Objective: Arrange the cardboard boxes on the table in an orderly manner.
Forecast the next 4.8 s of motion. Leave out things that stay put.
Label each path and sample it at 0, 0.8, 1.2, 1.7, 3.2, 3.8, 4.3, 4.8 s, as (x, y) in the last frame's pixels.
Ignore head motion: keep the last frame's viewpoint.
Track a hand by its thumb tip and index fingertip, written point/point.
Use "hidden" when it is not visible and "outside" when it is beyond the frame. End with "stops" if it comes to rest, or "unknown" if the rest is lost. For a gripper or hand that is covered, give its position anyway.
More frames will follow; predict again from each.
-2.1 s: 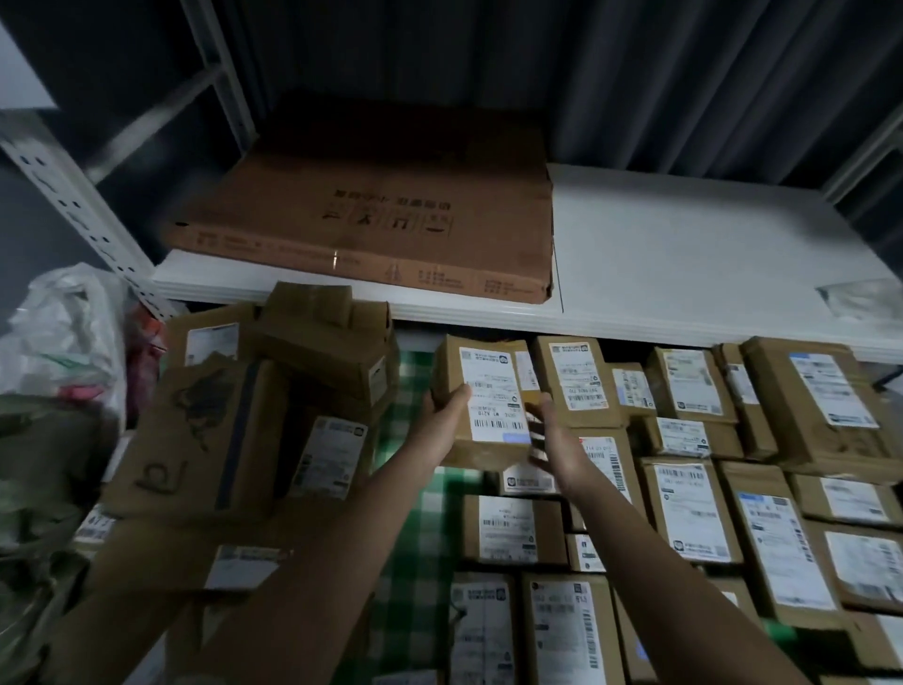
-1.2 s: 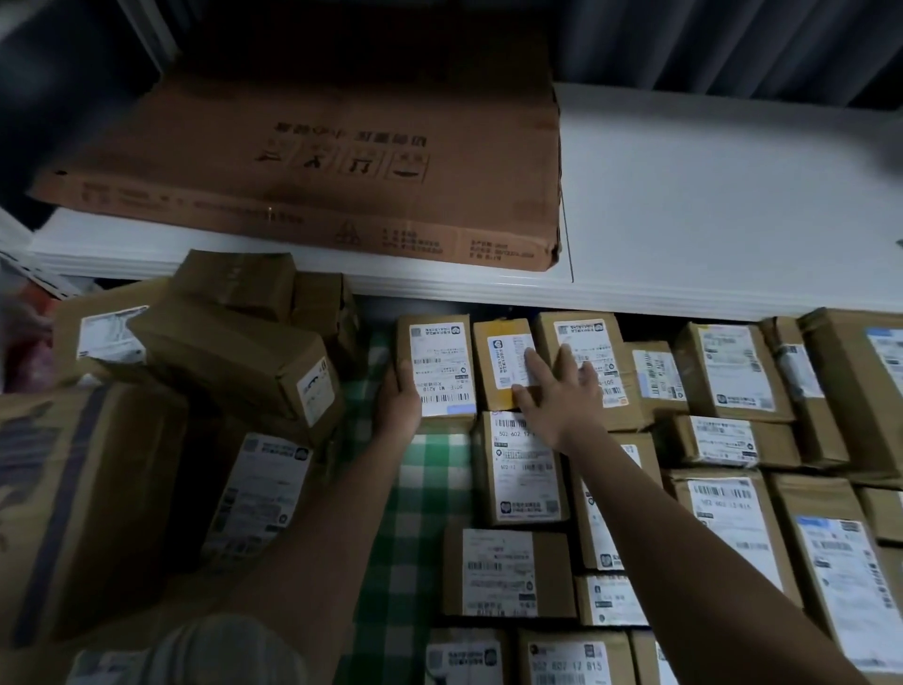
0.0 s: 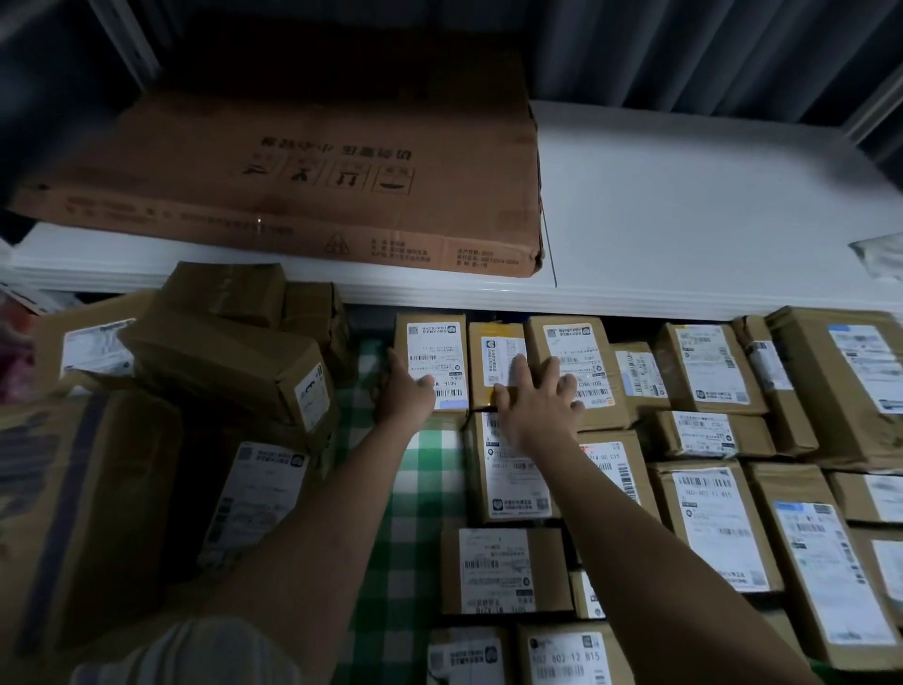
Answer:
cardboard box with yellow-tagged wrinkled label: (233, 367) (264, 378) (336, 355) (376, 391) (403, 433) (412, 506) (402, 556) (404, 559)
left hand: (424, 376)/(383, 345) (189, 353)/(203, 316) (222, 322)/(269, 336) (338, 449)/(304, 387) (363, 447)/(337, 394) (369, 504)/(378, 517) (358, 553)/(344, 498) (337, 609)/(319, 553)
right hand: (500, 386)/(523, 353) (244, 419)/(290, 353) (358, 460)/(366, 388) (470, 457)/(486, 410) (506, 499)/(500, 451) (508, 521)/(499, 474) (432, 578)/(447, 534) (443, 575)/(457, 519)

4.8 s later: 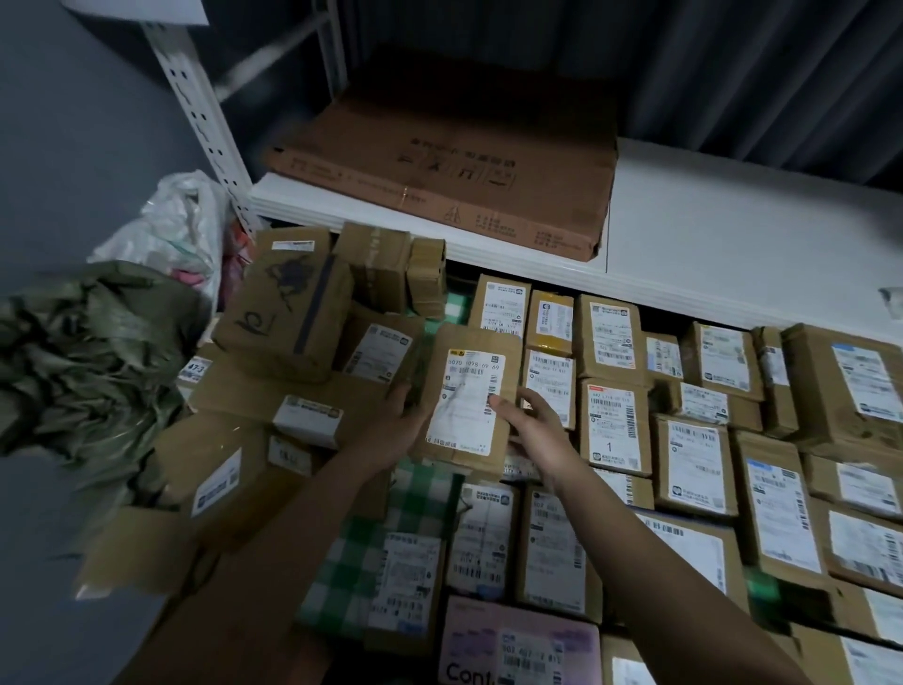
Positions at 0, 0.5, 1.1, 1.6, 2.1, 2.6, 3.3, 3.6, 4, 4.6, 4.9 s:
cardboard box with yellow-tagged wrinkled label: (468, 397) (425, 316) (172, 247) (288, 278) (271, 296) stops
cardboard box with blue stripe and drawing: (286, 311) (286, 311) (304, 312) (420, 282) (389, 257) (420, 268) (489, 363) (482, 369) (491, 375) stops
left hand: (433, 394)/(421, 377) (399, 319)/(386, 304) (129, 254)/(130, 255) (254, 268)/(246, 274) (360, 234)/(370, 254) (419, 235)/(398, 266) (476, 328)/(479, 343) (464, 335)/(473, 346) (475, 341)/(485, 357) (499, 379)/(454, 343) (499, 372)/(450, 331)
right hand: (495, 397)/(506, 384) (456, 309)/(462, 306) (280, 305)/(303, 313) (412, 276)/(466, 272) (381, 313)/(436, 228) (421, 304)/(431, 274) (550, 384)/(544, 376) (548, 391)/(539, 374) (545, 403)/(543, 369) stops

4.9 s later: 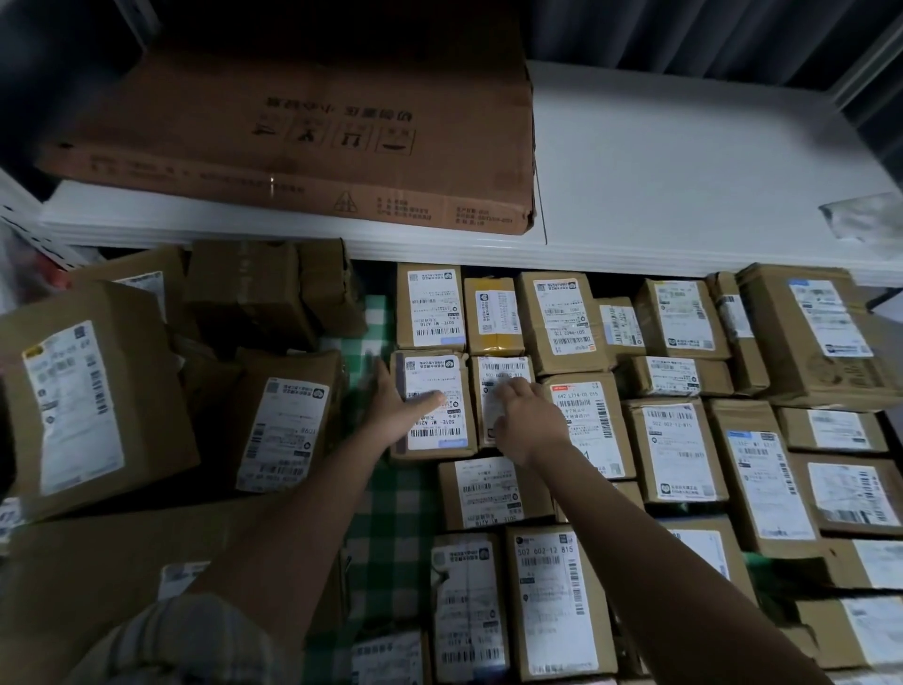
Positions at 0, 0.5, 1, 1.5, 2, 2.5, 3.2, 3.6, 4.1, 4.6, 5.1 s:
long narrow cardboard box: (155, 568) (155, 568) (155, 568) (155, 568) (166, 589) (96, 614) (168, 680) (261, 593) (224, 579) (239, 595) (382, 507)
left hand: (445, 397)/(375, 353) (448, 375)/(405, 320) (435, 376)/(400, 326) (289, 426)/(302, 409) (117, 534)/(142, 512) (32, 553)/(82, 532) (196, 639)/(234, 433) (284, 550)/(254, 485) (225, 538)/(217, 470) (253, 537)/(267, 490) (308, 533)/(330, 508)
right hand: (500, 417)/(500, 381) (475, 362)/(482, 324) (464, 378)/(469, 336) (368, 491)/(356, 443) (288, 592)/(253, 480) (198, 525)/(226, 401) (123, 505)/(278, 319) (244, 639)/(311, 529) (271, 614)/(322, 531) outside/(292, 564) (371, 551)/(428, 497)

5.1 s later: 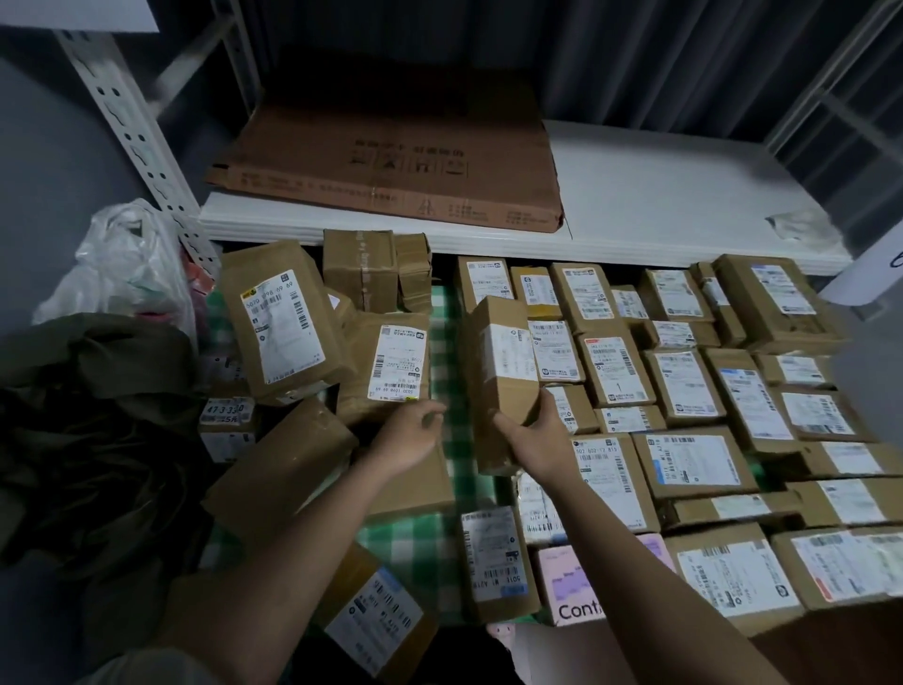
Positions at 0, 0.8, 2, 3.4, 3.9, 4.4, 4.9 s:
cardboard box with yellow-tagged wrinkled label: (285, 322) (285, 322) (285, 322) (285, 322) (285, 322) (285, 322) (274, 378)
long narrow cardboard box: (501, 379) (453, 326) (450, 284) (442, 311) stops
worn cardboard box with yellow mark at label bottom: (385, 366) (386, 367) (395, 364) (390, 349) (378, 342) (380, 328) (372, 351)
left hand: (439, 413)/(447, 404) (413, 364)/(408, 342) (416, 284)/(431, 253) (408, 376)/(391, 343) (387, 398)/(381, 351) (375, 352)/(389, 352) (276, 353)/(174, 358)
right hand: (492, 413)/(522, 385) (438, 342)/(470, 337) (431, 310)/(473, 286) (395, 378)/(428, 368) (399, 368)/(403, 364) (386, 354)/(384, 331) (301, 375)/(320, 348)

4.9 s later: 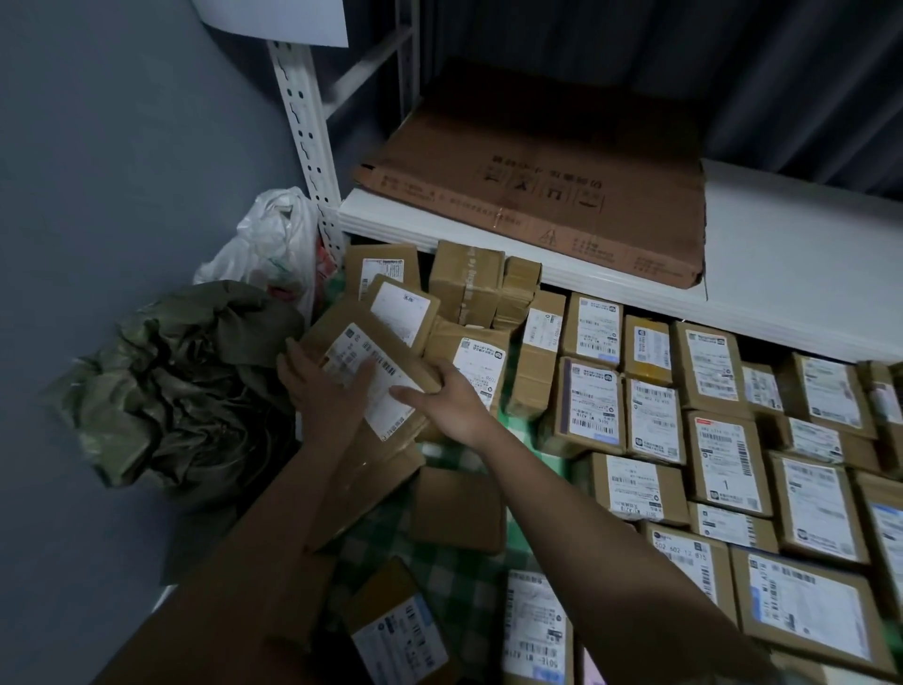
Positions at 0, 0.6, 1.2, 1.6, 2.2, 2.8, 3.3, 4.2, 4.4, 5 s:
cardboard box with yellow-tagged wrinkled label: (367, 381) (573, 452) (531, 475) (511, 484) (503, 490) (522, 470) (507, 498) (527, 501) (533, 507) (535, 509)
small plain cardboard box: (457, 510) (467, 510) (446, 500) (427, 501) (418, 502) stops
slim cardboard box with blue-edged label: (538, 628) (538, 628) (538, 628) (538, 628) (538, 628) (538, 628) (538, 628) (538, 628) (538, 628) (532, 658)
left hand: (374, 358)/(290, 342) (497, 513)/(485, 456) (458, 544)/(469, 451) (431, 531)/(453, 454) (444, 544)/(442, 458) (433, 545)/(444, 464) (428, 540)/(441, 453) (520, 556)/(494, 468) (528, 561)/(499, 471) (501, 557)/(516, 499)
right hand: (392, 388)/(415, 361) (610, 469)/(623, 473) (542, 496)/(571, 488) (518, 519)/(542, 487) (513, 530)/(539, 495) (560, 507)/(566, 453) (538, 527)/(527, 521) (615, 525)/(611, 475) (611, 524)/(612, 473) outside/(502, 608)

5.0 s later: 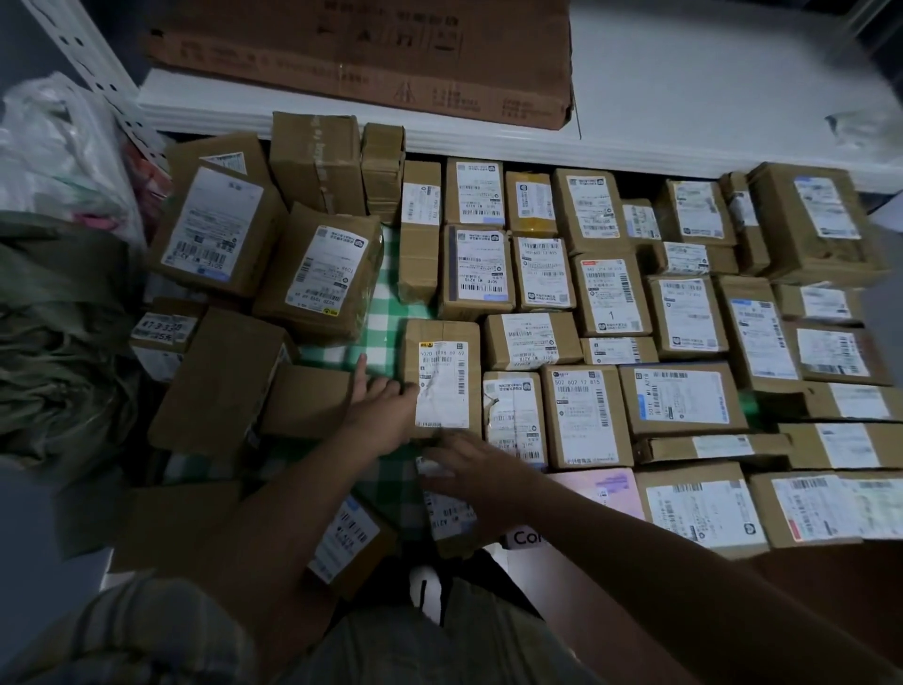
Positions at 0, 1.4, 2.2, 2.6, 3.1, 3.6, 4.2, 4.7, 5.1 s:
small box with orange tape and blue-marked label: (347, 541) (351, 498) (374, 506) (374, 513) (359, 528) (349, 517) (328, 516) (339, 515) (339, 515)
taped cardboard box with label marked 2: (172, 527) (172, 527) (172, 527) (172, 527) (172, 527) (172, 527) (189, 526) (175, 562) (177, 569)
left hand: (414, 432)/(421, 378) (323, 510)/(327, 450) (342, 543)/(329, 456) (340, 549)/(332, 460) (320, 537)/(334, 455) (324, 538)/(323, 438) (238, 571)/(202, 469) (182, 570)/(199, 503) (138, 518)/(187, 528)
right hand: (466, 543)/(423, 474) (358, 571)/(369, 467) (429, 539)/(434, 439) (428, 541)/(434, 440) (428, 552)/(432, 443) (360, 554)/(359, 445) (337, 571)/(351, 471) (185, 604)/(212, 459) (179, 572)/(226, 488)

